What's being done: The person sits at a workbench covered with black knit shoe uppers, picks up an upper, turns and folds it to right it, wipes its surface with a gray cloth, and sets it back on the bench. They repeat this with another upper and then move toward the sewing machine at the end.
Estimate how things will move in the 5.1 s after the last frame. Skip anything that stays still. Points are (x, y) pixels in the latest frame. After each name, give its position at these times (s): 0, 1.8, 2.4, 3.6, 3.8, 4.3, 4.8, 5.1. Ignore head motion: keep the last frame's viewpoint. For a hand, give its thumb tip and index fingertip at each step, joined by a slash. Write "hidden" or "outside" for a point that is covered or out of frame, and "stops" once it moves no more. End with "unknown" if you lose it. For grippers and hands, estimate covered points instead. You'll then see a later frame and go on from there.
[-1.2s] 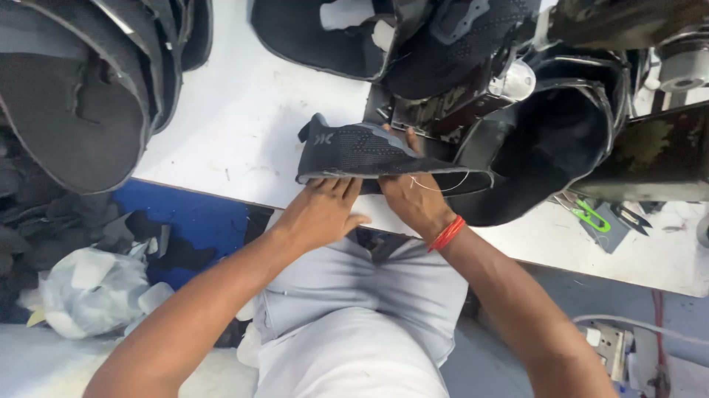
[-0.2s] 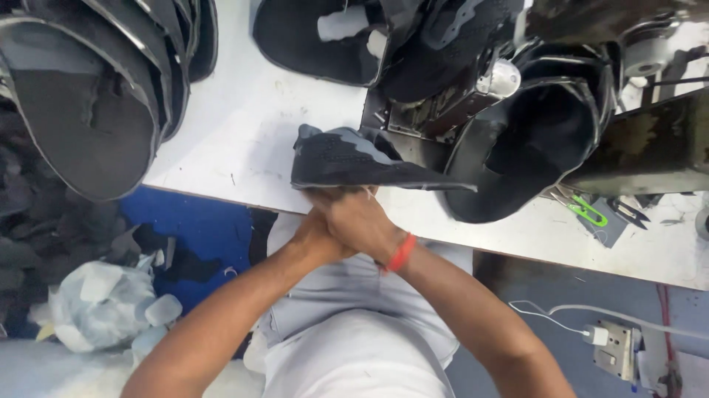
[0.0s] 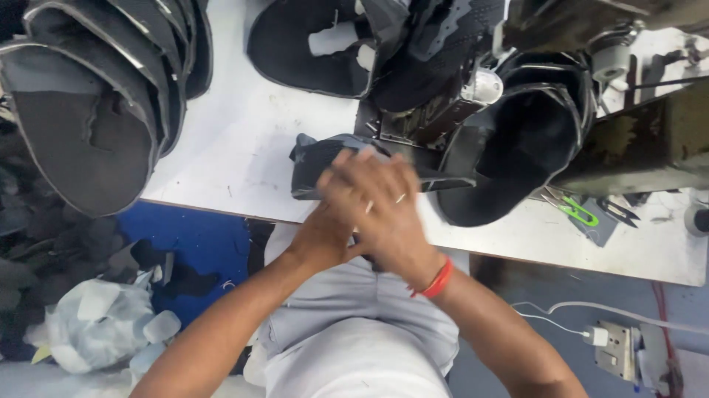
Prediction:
black knit shoe upper with gray trim: hidden hidden (358, 234) (389, 266) (386, 273) (419, 283) (422, 292) (401, 280)
left hand: (371, 246)/(374, 184) outside (309, 225)/(299, 212) (282, 200)/(243, 172) (298, 177)/(295, 156) (315, 173)/(315, 168) (384, 217)/(378, 190) (349, 136)/(354, 134)
right hand: (347, 212)/(323, 194) (420, 240)/(422, 231) (384, 222)/(378, 187) (420, 220)/(407, 191) (407, 226)/(406, 190) (441, 229)/(429, 204) (418, 231)/(413, 198) (411, 248)/(400, 218)

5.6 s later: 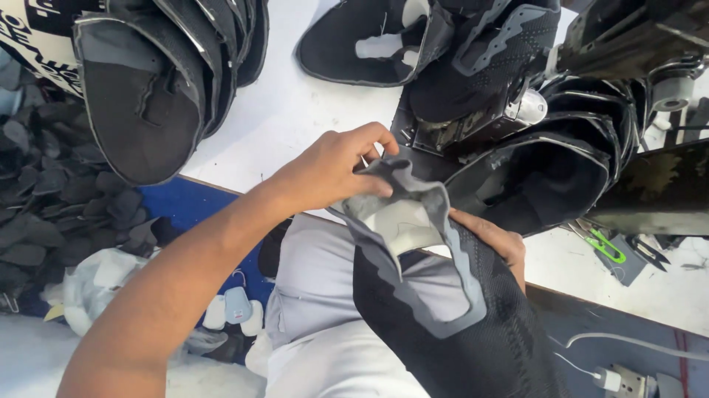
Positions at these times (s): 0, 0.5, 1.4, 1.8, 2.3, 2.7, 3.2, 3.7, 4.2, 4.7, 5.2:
black knit shoe upper with gray trim: (449, 296) (442, 294) (443, 309) (447, 303) (438, 303) (453, 292) (444, 292) (438, 291) (394, 207) (349, 213) (353, 217)
left hand: (390, 196)/(393, 156) (374, 157)/(369, 151) (362, 158)/(380, 163) (389, 204)/(392, 167) (382, 174)/(392, 167) (354, 163)/(350, 144) (373, 170)/(367, 166) (390, 175)/(396, 146) (378, 190)/(335, 111) (341, 154)/(327, 135) (344, 138)/(336, 140)
right hand: (448, 247)/(449, 212) (442, 260)/(446, 216) (446, 263)/(433, 226) (446, 255)/(440, 221) (444, 252)/(436, 214) (452, 236)/(451, 203) (445, 244)/(444, 209) (438, 236)/(434, 203) (443, 195)/(449, 162) (398, 210)/(388, 175) (398, 212)/(391, 181)

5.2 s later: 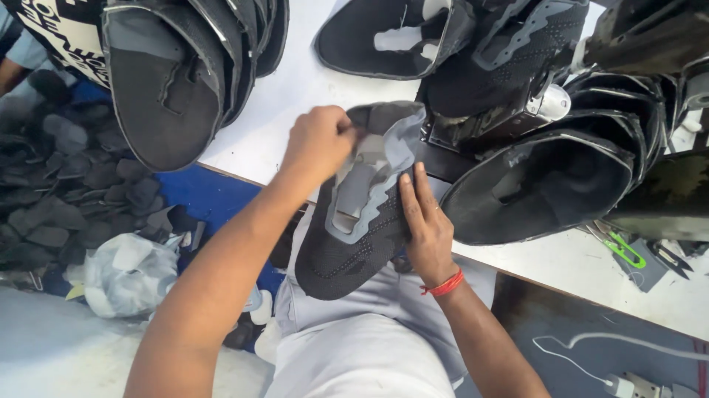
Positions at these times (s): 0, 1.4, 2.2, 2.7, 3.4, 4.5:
black knit shoe upper with gray trim: (363, 210) (369, 138) (390, 116) (397, 120) (397, 100) (388, 146)
left hand: (358, 130)/(349, 132) (357, 171)/(374, 137) (357, 148)/(364, 136) (386, 179)/(384, 144) (382, 177)/(380, 146) (401, 162)/(397, 145)
right hand: (408, 206)/(403, 175) (349, 210)/(341, 181) (400, 146)/(396, 131) (396, 148)/(401, 140) (395, 124)/(396, 115) (402, 157)/(400, 133)

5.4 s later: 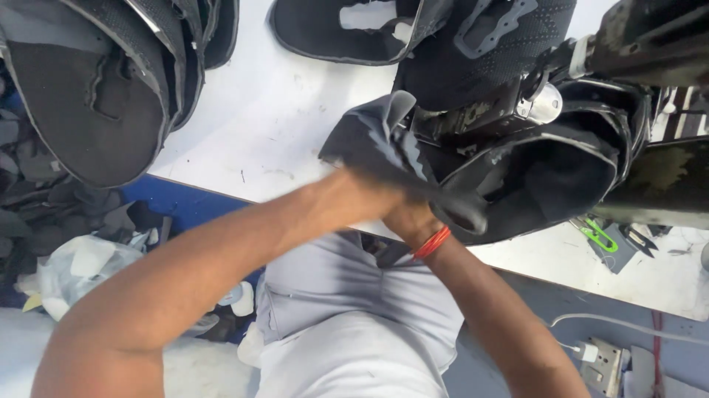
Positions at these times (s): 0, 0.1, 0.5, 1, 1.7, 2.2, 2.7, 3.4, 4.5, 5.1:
black knit shoe upper with gray trim: (388, 155) (390, 107) (374, 95) (347, 146) (362, 147) (353, 181) (359, 171) (366, 185) (365, 211) (365, 182)
left hand: (370, 165)/(377, 152) (360, 129)/(367, 109) (346, 130)/(358, 117) (334, 168)/(343, 146) (370, 129)/(373, 88) (346, 177)/(356, 157) (359, 167)/(361, 156) (352, 195)/(361, 171) (354, 215)/(365, 184) (340, 218)/(352, 193)
right hand: (380, 179)/(367, 148) (383, 187)/(365, 146) (378, 172)/(387, 126) (368, 178)/(359, 153) (387, 174)/(384, 157) (367, 187)/(363, 173) (381, 200)/(373, 184) (383, 193)/(369, 162) (373, 217)/(359, 188) (378, 176)/(374, 147)

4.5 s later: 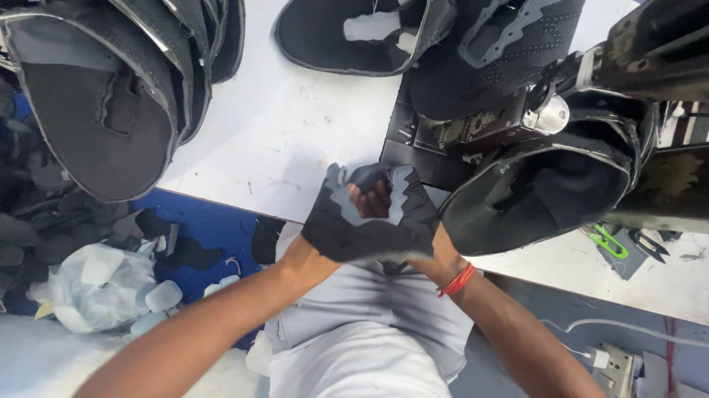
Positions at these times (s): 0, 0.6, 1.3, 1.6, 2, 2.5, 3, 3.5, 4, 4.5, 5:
black knit shoe upper with gray trim: (370, 221) (370, 192) (377, 176) (304, 157) (305, 150) (313, 159) (325, 162) (329, 159) (327, 153) (326, 155) (327, 163)
left hand: (359, 225)/(369, 193) (345, 229)/(356, 203) (395, 231)/(403, 225) (309, 160)/(318, 136) (322, 156)/(325, 149) (313, 169)/(318, 155) (324, 183)/(335, 149) (343, 169)/(360, 153) (346, 149)/(353, 134) (342, 146)/(346, 135) (334, 170)/(343, 146)
right hand: (378, 226)/(364, 197) (382, 186)/(378, 158) (337, 205)/(342, 157) (340, 169)/(341, 150) (343, 156)/(349, 153) (367, 171)/(360, 152) (364, 170)/(360, 160) (373, 175)/(363, 157) (375, 170)/(371, 154) (373, 169)/(369, 151) (362, 195)/(363, 175)

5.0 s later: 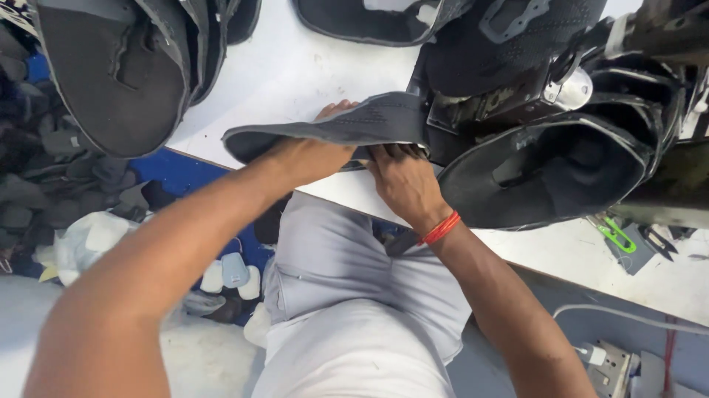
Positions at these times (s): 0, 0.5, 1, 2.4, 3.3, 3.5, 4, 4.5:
black knit shoe upper with gray trim: (338, 130) (353, 146) (352, 151) (403, 128) stops
left hand: (344, 138)/(354, 115) (332, 174)/(343, 148) (342, 211)/(344, 189) (357, 128)/(370, 112) (355, 115)/(355, 105) (354, 109)/(355, 103) (359, 115)/(357, 112) (355, 115)/(352, 112)
right hand: (371, 165)/(373, 144) (354, 191)/(378, 162) (356, 168)/(349, 150) (389, 130)/(390, 111) (385, 123)/(384, 100) (386, 135)/(376, 112) (382, 134)/(380, 111) (375, 138)/(374, 122)

